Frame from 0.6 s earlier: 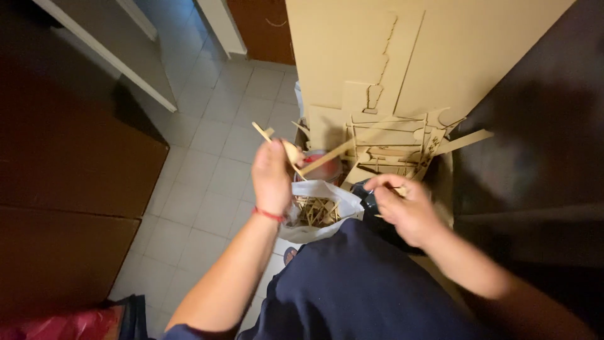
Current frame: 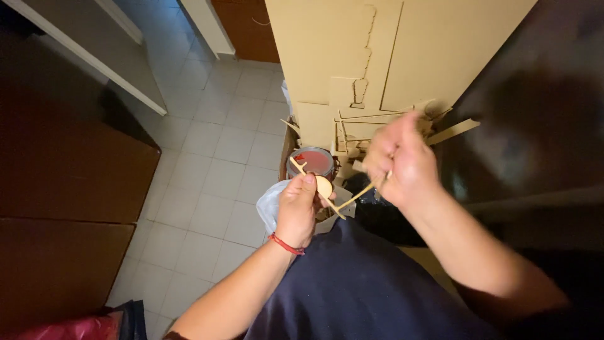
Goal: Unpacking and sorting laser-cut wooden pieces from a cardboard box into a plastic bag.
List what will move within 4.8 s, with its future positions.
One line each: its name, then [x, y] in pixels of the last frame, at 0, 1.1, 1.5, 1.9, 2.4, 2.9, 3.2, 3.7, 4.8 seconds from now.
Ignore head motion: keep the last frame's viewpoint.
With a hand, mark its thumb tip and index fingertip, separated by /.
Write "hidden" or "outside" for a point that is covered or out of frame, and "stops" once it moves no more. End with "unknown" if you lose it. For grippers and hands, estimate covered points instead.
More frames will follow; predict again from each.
wooden offcut with half-round tab: [322, 188] [321, 192] [296, 181] [314, 214] hidden hidden hidden hidden hidden
thin wooden stick: [360, 194] [371, 185] [368, 178] [366, 183] hidden hidden hidden hidden hidden
white plastic bag of wood scraps: [281, 206] [281, 206] [300, 188] [294, 180] [291, 189] [294, 192] [297, 192] [312, 201] [312, 201]
rectangular laser-cut wooden panel: [356, 170] [356, 170] [356, 170] [356, 170] [356, 170] [356, 170] [356, 170] [358, 185] [442, 146]
left hand: [310, 178]/[320, 180] [307, 167]/[317, 184] [300, 169]/[300, 173] [317, 211]/[311, 212] [275, 213]/[250, 196] [268, 220]/[269, 214] [256, 226]/[254, 218] [252, 268]/[255, 267] [414, 177]/[421, 173]
right hand: [417, 119]/[395, 150] [328, 212]/[337, 216] [328, 200]/[330, 206] [343, 196]/[335, 186] [304, 188]/[297, 184] [312, 215]/[309, 201] [355, 191]/[353, 188] [371, 187]/[368, 186] [475, 125]/[459, 131]

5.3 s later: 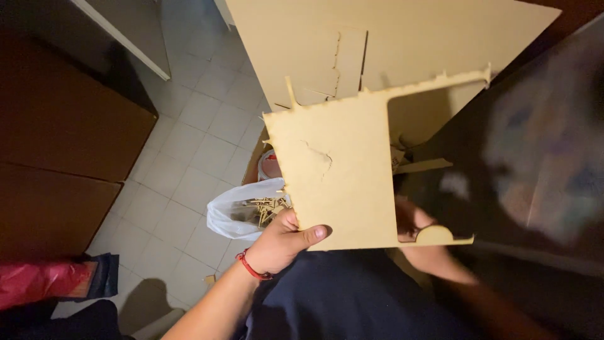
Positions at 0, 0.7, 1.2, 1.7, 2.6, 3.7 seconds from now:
rectangular laser-cut wooden panel: [335, 172] [333, 186] [339, 201] [349, 186] [364, 223] [323, 192]
narrow jagged wooden strip: [439, 83] [326, 93] hidden hidden [222, 201] [204, 264]
left hand: [329, 229]/[337, 217] [270, 206]/[249, 180] [342, 214]/[328, 200] [231, 160]/[227, 179] [228, 195]/[242, 199] [215, 262]/[225, 275]
right hand: [382, 220]/[380, 198] [384, 211]/[380, 206] [338, 215]/[352, 220] [371, 175]/[369, 178] [429, 197]/[425, 194] [378, 163]/[375, 162]

